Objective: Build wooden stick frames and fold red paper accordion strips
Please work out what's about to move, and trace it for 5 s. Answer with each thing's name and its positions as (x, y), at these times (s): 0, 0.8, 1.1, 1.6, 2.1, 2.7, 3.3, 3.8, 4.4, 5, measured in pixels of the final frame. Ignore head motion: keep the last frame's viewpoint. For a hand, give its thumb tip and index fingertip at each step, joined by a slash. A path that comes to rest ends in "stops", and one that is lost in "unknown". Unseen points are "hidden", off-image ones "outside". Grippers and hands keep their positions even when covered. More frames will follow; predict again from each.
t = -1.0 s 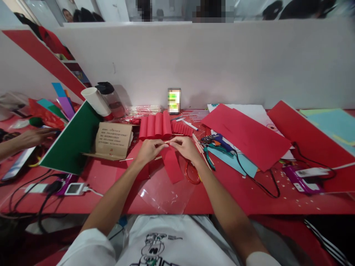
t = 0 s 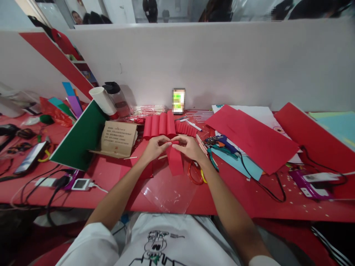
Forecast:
right hand: (174, 145)/(171, 142) (174, 143)/(173, 142) (175, 142)/(173, 143) (174, 145)/(173, 147) (173, 146)/(174, 148) (178, 144)/(176, 144) stops

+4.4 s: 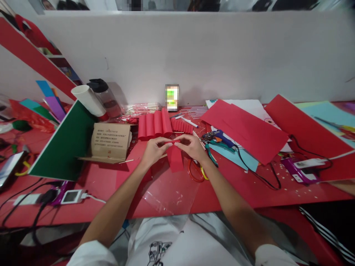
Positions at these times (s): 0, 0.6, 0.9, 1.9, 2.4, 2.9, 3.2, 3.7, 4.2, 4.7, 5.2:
left hand: (173, 144)/(173, 142) (173, 143)/(174, 142) (173, 143)/(173, 143) (172, 146)/(171, 149) (173, 146)/(172, 149) (175, 147)/(171, 146) (174, 146)/(172, 146) (174, 146)/(173, 144) (174, 147)/(172, 149) (173, 146)/(169, 149) (173, 147)/(173, 147)

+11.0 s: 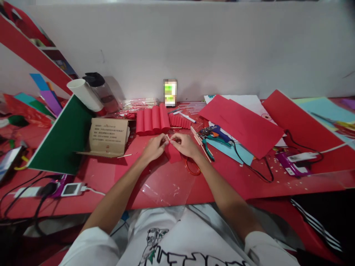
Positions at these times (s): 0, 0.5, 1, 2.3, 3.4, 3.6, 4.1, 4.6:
right hand: (172, 141)/(171, 142) (175, 139)/(174, 141) (172, 139)/(173, 142) (173, 137)/(170, 134) (170, 141)/(169, 142) (172, 140)/(173, 140) (173, 141)/(171, 139) (171, 142)/(168, 138)

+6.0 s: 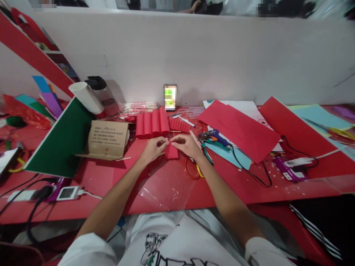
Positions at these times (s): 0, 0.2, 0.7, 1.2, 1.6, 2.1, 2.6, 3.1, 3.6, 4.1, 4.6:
left hand: (169, 143)/(169, 145) (169, 145)/(168, 148) (170, 147)/(170, 149) (169, 145)/(168, 148) (168, 142)/(169, 143) (170, 145)/(169, 148) (169, 145)/(168, 147) (170, 144)/(167, 148) (171, 145)/(171, 141) (171, 145)/(172, 138) (170, 143)/(171, 142)

